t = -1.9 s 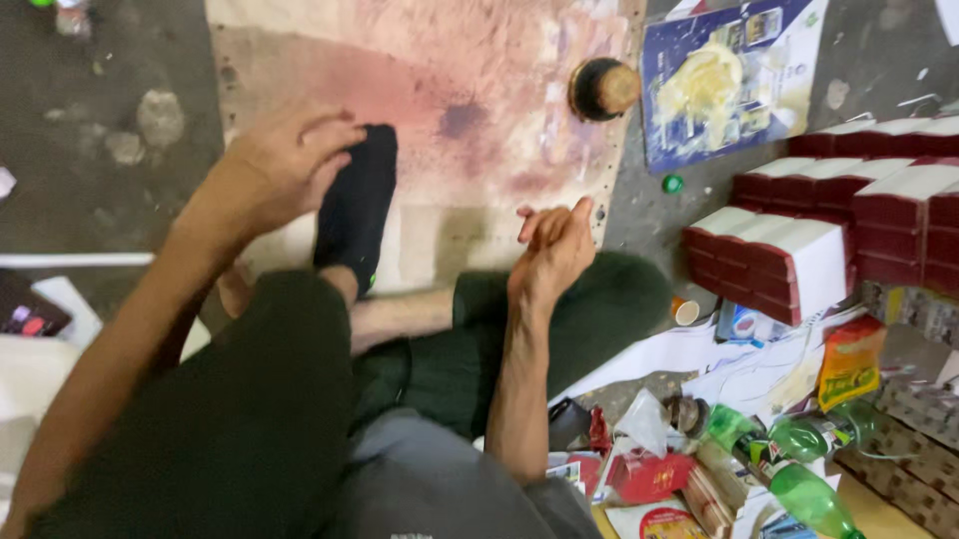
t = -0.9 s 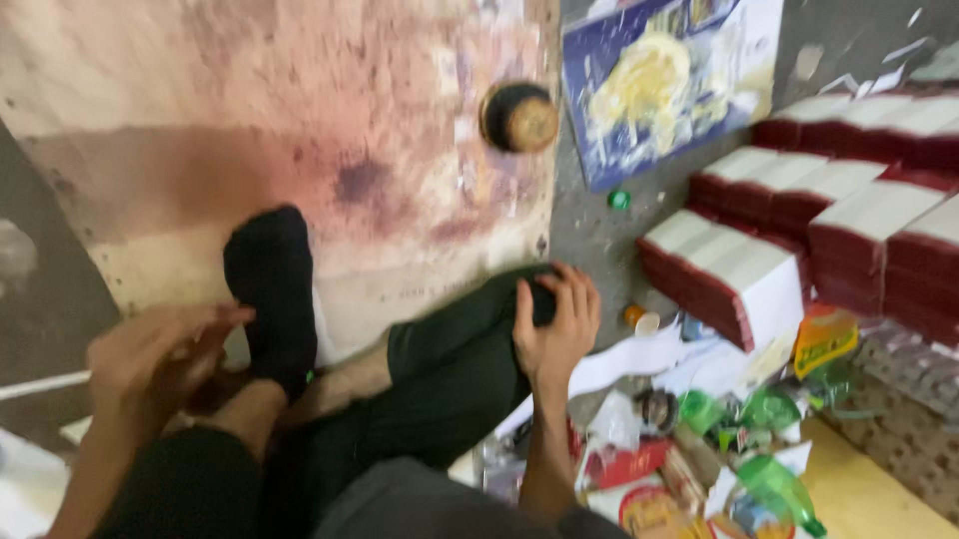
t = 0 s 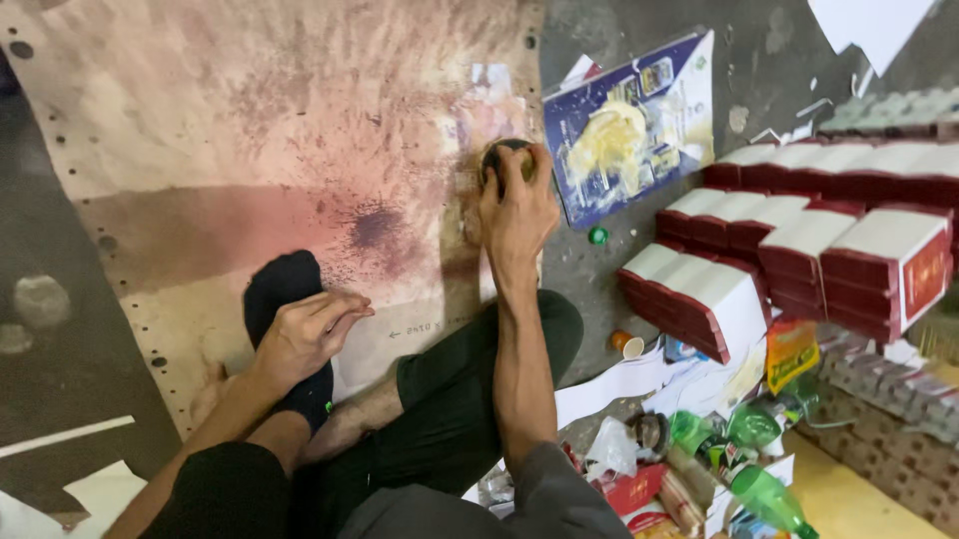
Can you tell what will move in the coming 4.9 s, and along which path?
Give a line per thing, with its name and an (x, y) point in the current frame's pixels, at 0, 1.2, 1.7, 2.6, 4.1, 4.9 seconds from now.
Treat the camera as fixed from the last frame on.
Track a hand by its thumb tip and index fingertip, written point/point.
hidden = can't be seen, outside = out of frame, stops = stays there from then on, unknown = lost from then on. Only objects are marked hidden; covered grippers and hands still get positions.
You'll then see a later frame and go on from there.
round black brush with wooden handle: (511, 165) (595, 132) (643, 171) (661, 159) (650, 174) (610, 189)
right hand: (490, 184)/(501, 160) (598, 133)/(627, 112) (650, 166)/(675, 153) (661, 145)/(672, 145) (638, 157)/(646, 154) (607, 173)/(606, 169)

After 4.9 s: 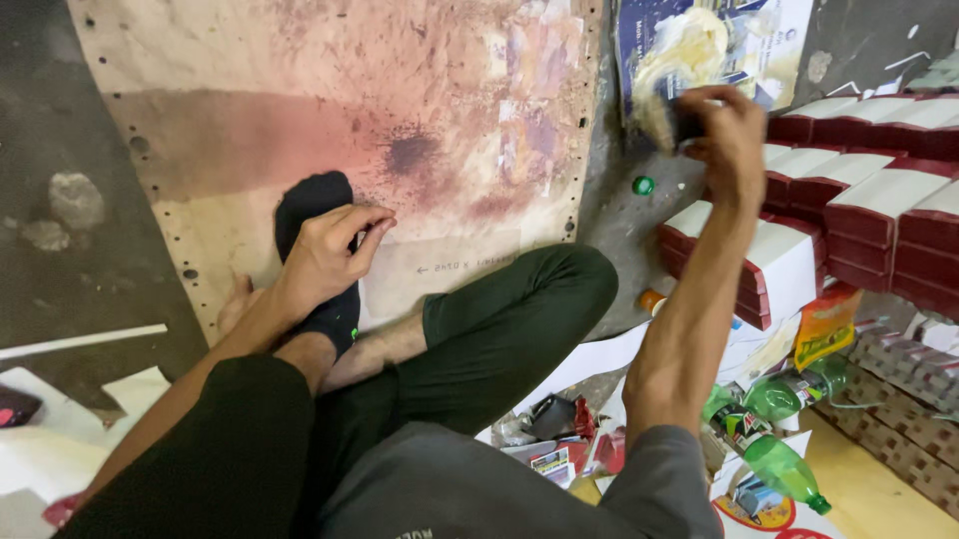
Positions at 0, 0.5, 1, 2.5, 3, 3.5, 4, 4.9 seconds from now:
round black brush with wooden handle: (676, 121) (673, 87) (677, 87) (780, 91) (853, 85) (766, 104) (783, 111) (670, 14)
right hand: (687, 91)/(685, 88) (708, 40)/(728, 44) (691, 58)/(727, 47) (845, 89)/(834, 68) (917, 60)/(873, 47) (830, 109)/(793, 98) (806, 103)/(824, 105) outside

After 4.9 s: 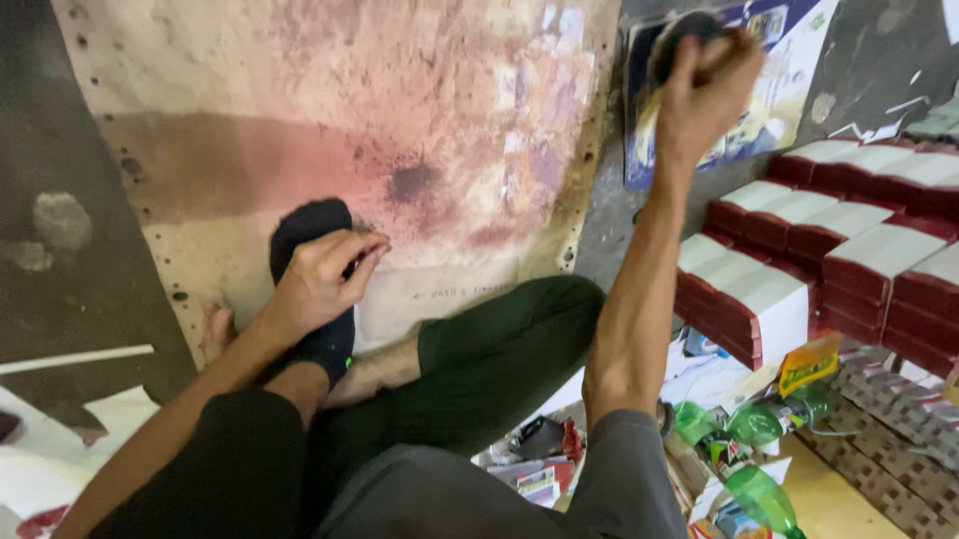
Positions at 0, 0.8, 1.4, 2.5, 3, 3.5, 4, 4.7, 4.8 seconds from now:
round black brush with wooden handle: (694, 52) (722, 127) (644, 99) (767, 103) (765, 19) (833, 15) (831, 129) (710, 180) (659, 172)
right hand: (708, 24)/(761, 4) (758, 112)/(733, 91) (654, 64)/(653, 54) (818, 83)/(791, 48) (748, 50)/(786, 13) (807, 46)/(821, 9) (867, 150)/(874, 120) (719, 188)/(755, 192) (673, 179)/(704, 181)

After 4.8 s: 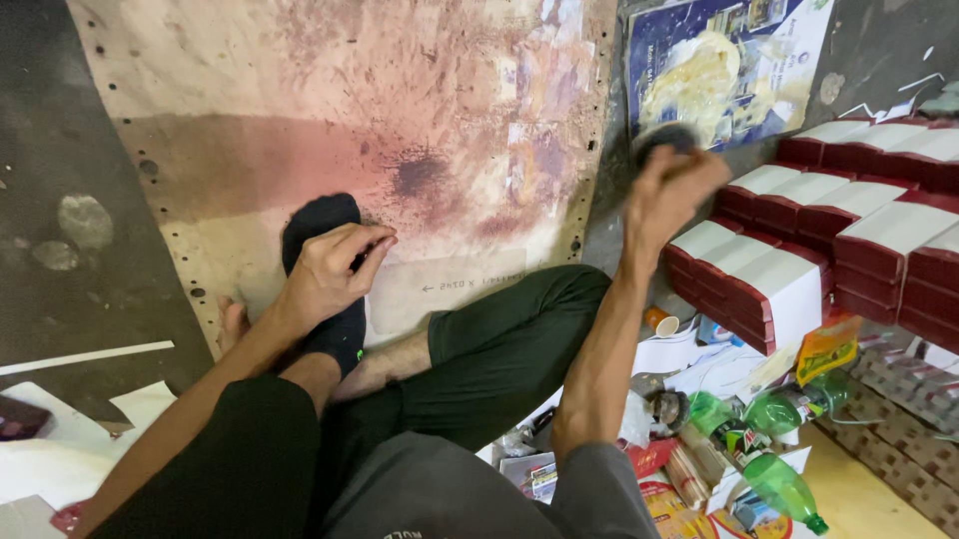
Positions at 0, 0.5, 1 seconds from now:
round black brush with wooden handle: (667, 153) (705, 205) (657, 165)
right hand: (681, 159)/(713, 160) (737, 204)/(718, 181) (646, 165)/(692, 156)

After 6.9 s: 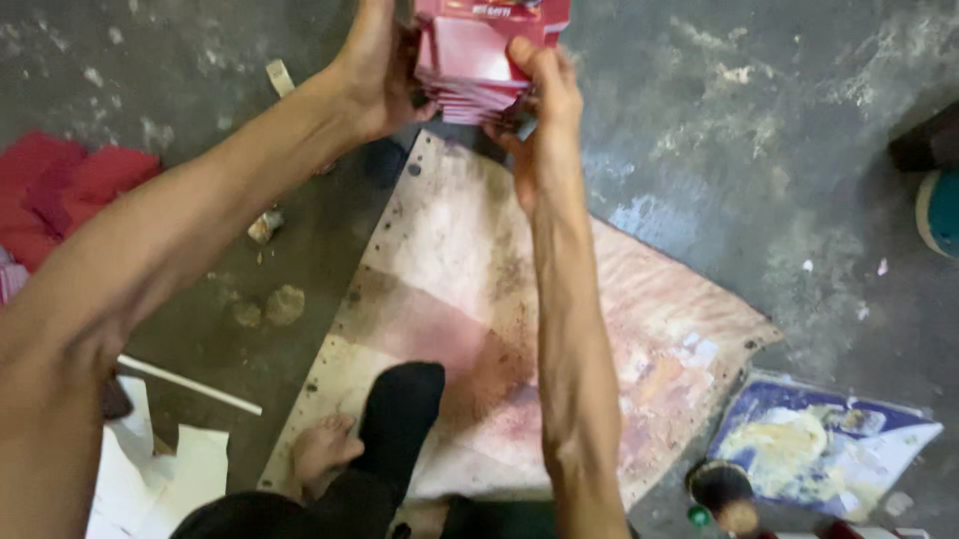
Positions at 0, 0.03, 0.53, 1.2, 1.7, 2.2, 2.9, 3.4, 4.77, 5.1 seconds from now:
thick stack of red box blanks: (482, 57) (476, 72) (455, 141) (471, 177) (459, 194) (459, 194) hidden hidden hidden hidden
small turquoise case: (520, 16) (520, 16) (497, 133) (473, 144) (448, 118) hidden hidden hidden hidden hidden
thin bunch of red box blanks with white backs: hidden hidden hidden hidden hidden (553, 307) (504, 433) (506, 419) (487, 408) (482, 391)
left hand: outside/(485, 2) outside/(488, 20) (412, 54)/(476, 113) (484, 177)/(449, 112) (446, 152)/(423, 118) unknown
right hand: (529, 24)/(526, 24) (520, 44)/(523, 37) (470, 192)/(502, 155) (456, 212)/(505, 185) (472, 189)/(501, 162) (561, 359)/(586, 345) (506, 449)/(554, 424) (506, 425)/(536, 412) (507, 422)/(514, 418) (498, 416)/(504, 414)

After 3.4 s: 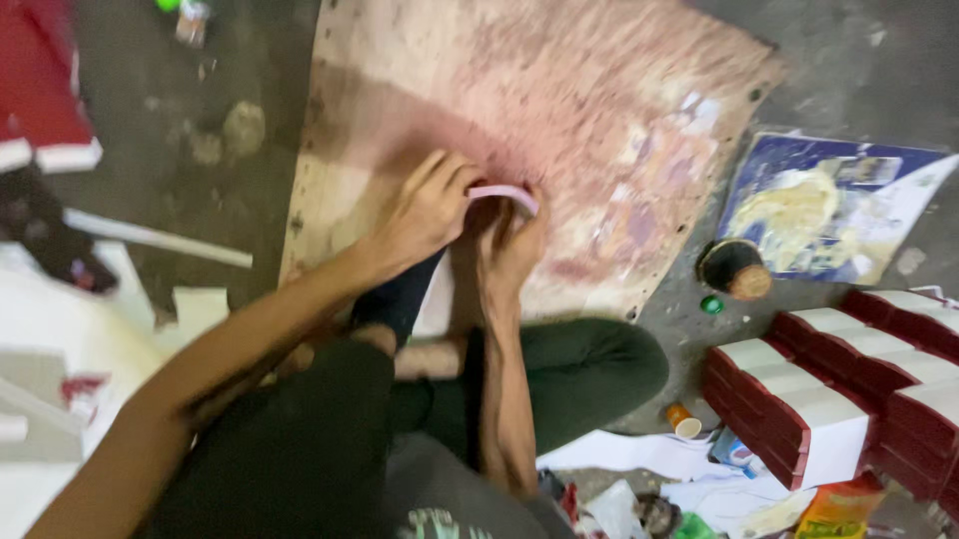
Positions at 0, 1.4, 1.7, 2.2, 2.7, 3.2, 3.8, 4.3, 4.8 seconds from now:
thin bunch of red box blanks with white backs: (499, 193) (479, 193) (472, 185) (452, 185) (470, 187) (477, 183) (476, 179) (476, 187) (487, 196)
left hand: (467, 199)/(474, 168) (442, 220)/(461, 194) (446, 223)/(452, 183) (445, 175)/(445, 167) (459, 247)/(500, 207) (472, 248)/(520, 201) (469, 251)/(511, 208) (472, 244)/(519, 203) (469, 253)/(524, 190)
right hand: (501, 207)/(530, 188) (503, 209)/(509, 207) (494, 215)/(500, 209) (452, 217)/(470, 190) (490, 217)/(504, 185) (615, 152)/(643, 128) (624, 182)/(643, 173) (562, 182)/(560, 168) (602, 168)/(643, 155)

